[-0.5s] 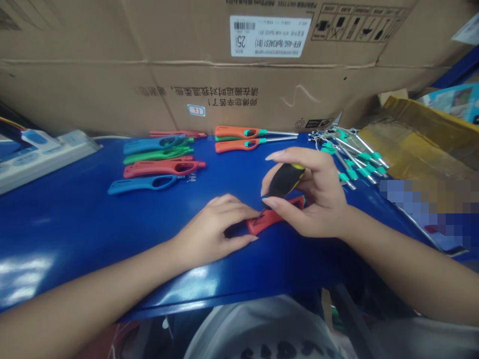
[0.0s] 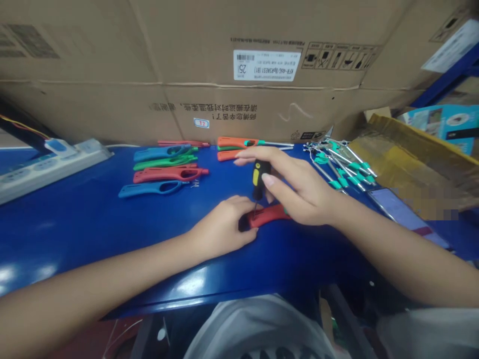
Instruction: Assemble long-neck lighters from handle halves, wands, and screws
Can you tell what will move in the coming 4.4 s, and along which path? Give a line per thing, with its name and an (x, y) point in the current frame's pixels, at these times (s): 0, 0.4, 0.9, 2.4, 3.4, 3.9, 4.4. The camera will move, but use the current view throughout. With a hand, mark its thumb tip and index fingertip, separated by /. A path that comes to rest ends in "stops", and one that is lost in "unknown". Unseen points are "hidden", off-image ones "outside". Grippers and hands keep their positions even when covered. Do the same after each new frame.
black and yellow screwdriver: (260, 179) (265, 175) (275, 181) (264, 177) (264, 181) (273, 187) (265, 181)
right hand: (260, 182)/(240, 163) (266, 177)/(252, 146) (263, 187)/(254, 161) (267, 180)/(250, 157) (266, 185)/(248, 155) (263, 196)/(252, 169) (271, 182)/(250, 164)

